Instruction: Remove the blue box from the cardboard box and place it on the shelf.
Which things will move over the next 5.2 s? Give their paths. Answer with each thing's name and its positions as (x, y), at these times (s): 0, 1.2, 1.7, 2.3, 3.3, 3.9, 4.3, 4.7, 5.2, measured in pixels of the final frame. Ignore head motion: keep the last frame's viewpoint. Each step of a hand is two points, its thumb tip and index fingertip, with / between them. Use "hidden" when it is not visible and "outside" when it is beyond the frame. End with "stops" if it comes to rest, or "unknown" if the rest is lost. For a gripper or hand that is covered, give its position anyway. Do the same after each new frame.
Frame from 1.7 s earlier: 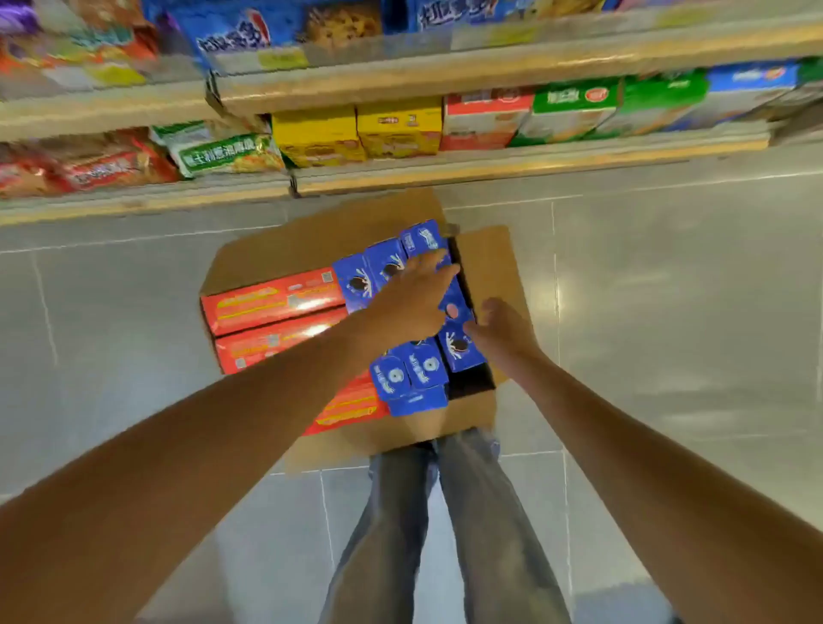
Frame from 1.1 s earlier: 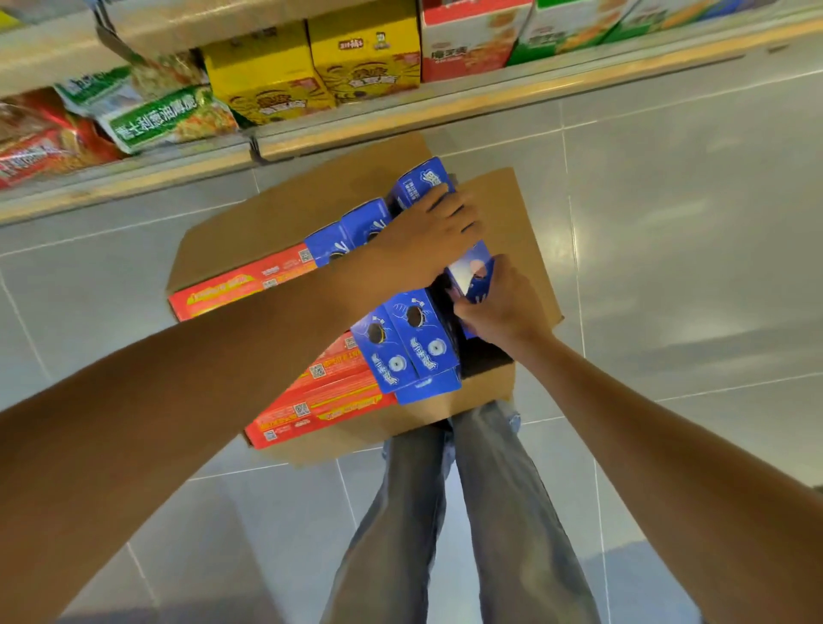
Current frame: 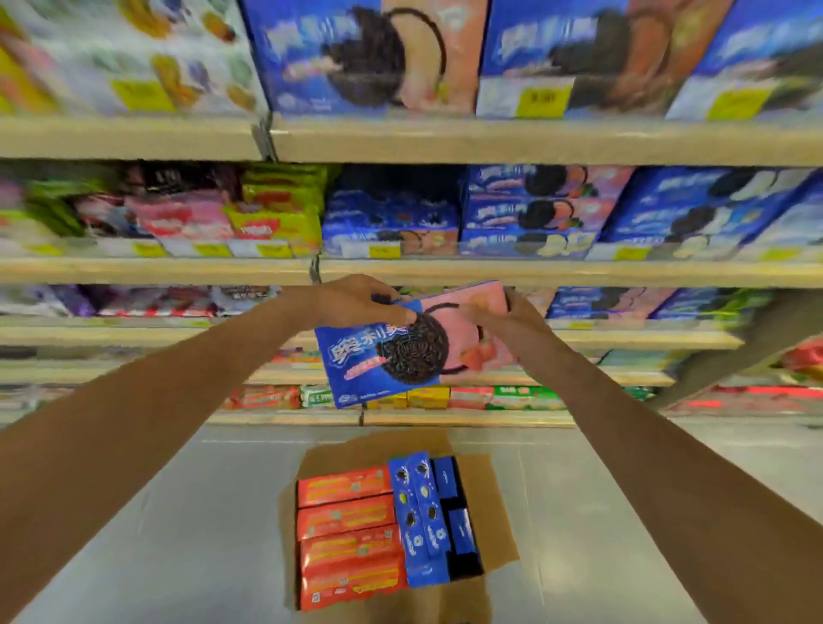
blue and pink strawberry Oreo box: (414, 342) hidden hidden outside outside outside stops

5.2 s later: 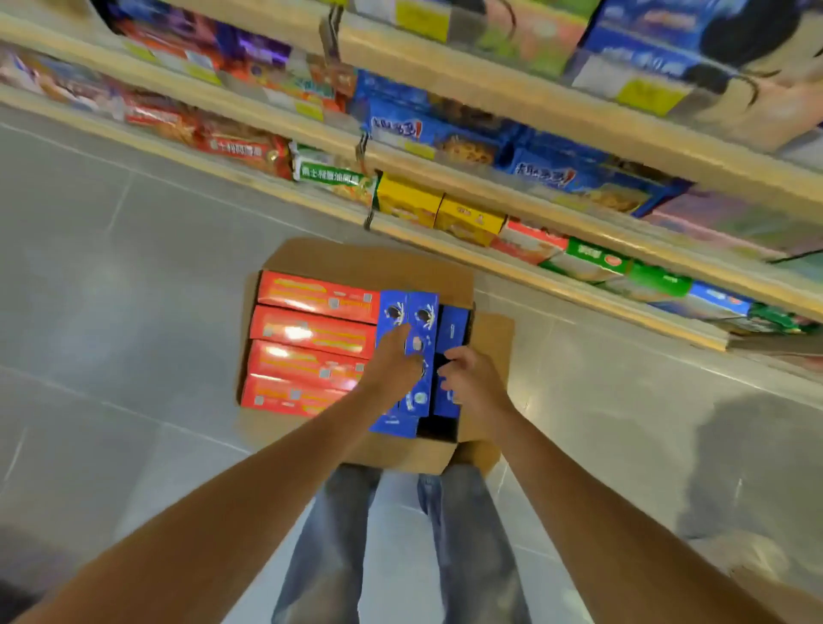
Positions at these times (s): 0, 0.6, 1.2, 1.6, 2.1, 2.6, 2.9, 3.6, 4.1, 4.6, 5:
light blue coconut Oreo box: (419, 350) (435, 359) (471, 362) (494, 331) hidden hidden hidden hidden hidden hidden hidden
left hand: (410, 359)/(413, 328) (408, 379)/(425, 367) (410, 354)/(414, 332) (447, 299)/(429, 254) unknown
right hand: (447, 372)/(439, 363) (421, 378)/(435, 366) (474, 370)/(486, 368) (503, 329)/(503, 322) unknown

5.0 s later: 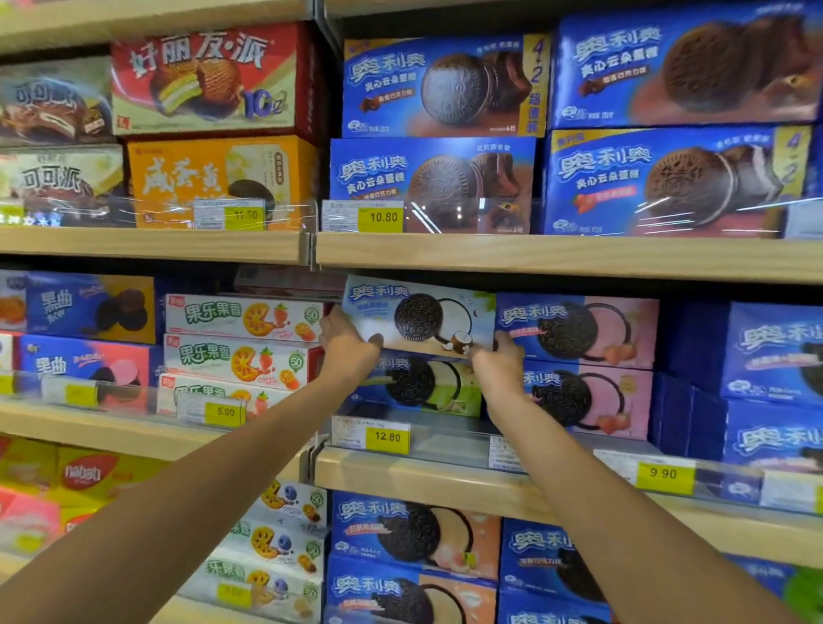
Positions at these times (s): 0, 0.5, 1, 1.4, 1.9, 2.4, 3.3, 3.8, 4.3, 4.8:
left hand: (379, 336)/(340, 309) (377, 327)/(351, 304) (405, 348)/(369, 311) (437, 362)/(437, 326) (468, 379)/(474, 349) (420, 402)/(423, 379) outside outside outside outside
right hand: (472, 349)/(477, 338) (473, 340)/(482, 324) (465, 353)/(473, 334) (483, 367)/(496, 339) (502, 384)/(508, 342) (474, 404)/(463, 390) outside outside outside outside

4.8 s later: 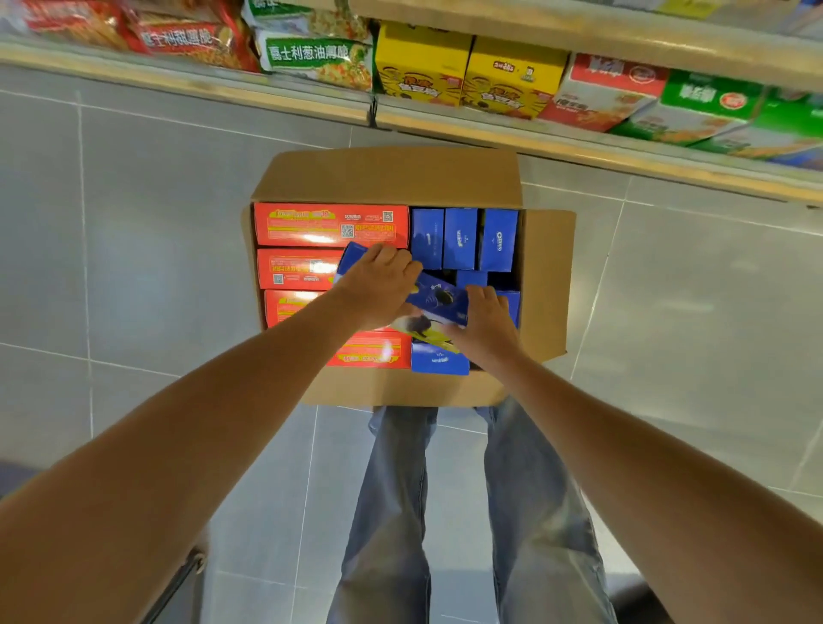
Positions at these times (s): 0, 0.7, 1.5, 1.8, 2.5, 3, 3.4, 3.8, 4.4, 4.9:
blue and green Oreo box: (405, 293) (340, 337) hidden hidden hidden hidden hidden hidden hidden hidden
left hand: (413, 303)/(412, 259) (343, 274)/(313, 280) unknown
right hand: (443, 321)/(463, 294) (394, 296)/(392, 245) unknown

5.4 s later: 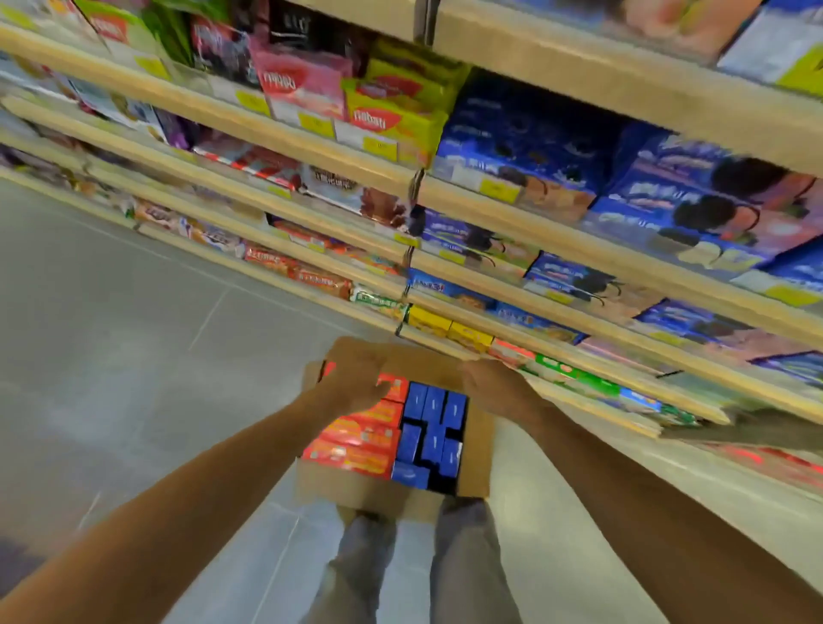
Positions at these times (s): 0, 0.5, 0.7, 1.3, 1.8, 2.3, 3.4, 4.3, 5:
blue and pink strawberry Oreo box: (410, 475) (410, 475) (407, 474) (411, 481) (418, 451) (426, 430) outside hidden hidden
left hand: (387, 376)/(384, 354) (396, 462)/(388, 447) (395, 479)/(393, 455) (397, 483)/(396, 482) (408, 457)/(410, 439) (415, 402)/(407, 398) outside unknown
right hand: (470, 377)/(469, 392) (426, 466)/(426, 461) (414, 475)/(420, 461) (421, 491)/(420, 471) (426, 465)/(428, 444) (433, 398)/(432, 378) outside unknown

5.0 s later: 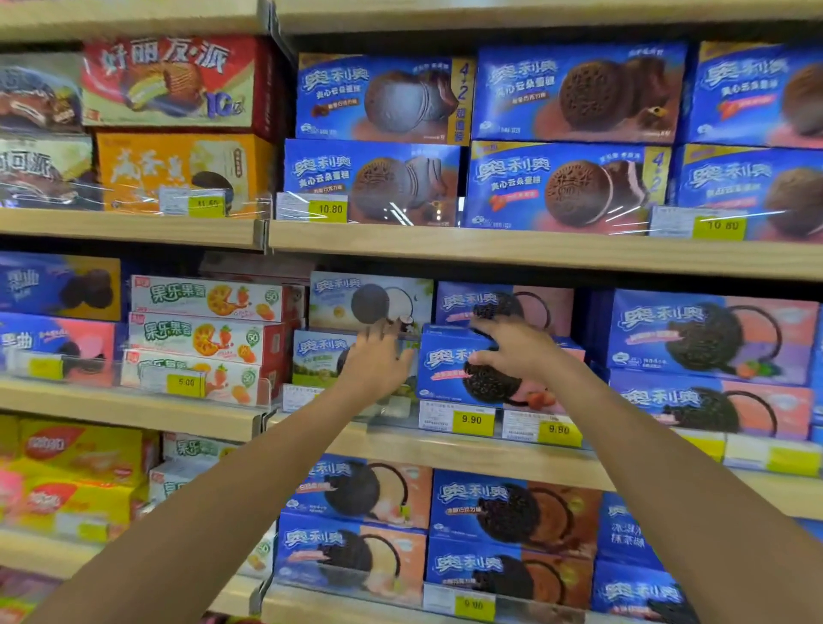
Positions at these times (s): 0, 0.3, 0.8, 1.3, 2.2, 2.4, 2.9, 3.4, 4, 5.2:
left hand: (409, 344)/(397, 319) (412, 363)/(407, 330) (410, 370)/(407, 330) (403, 356)/(405, 326) outside outside outside outside outside outside
right hand: (467, 354)/(466, 316) (474, 362)/(475, 333) (466, 377)/(467, 331) (462, 362)/(463, 328) outside outside outside outside outside outside

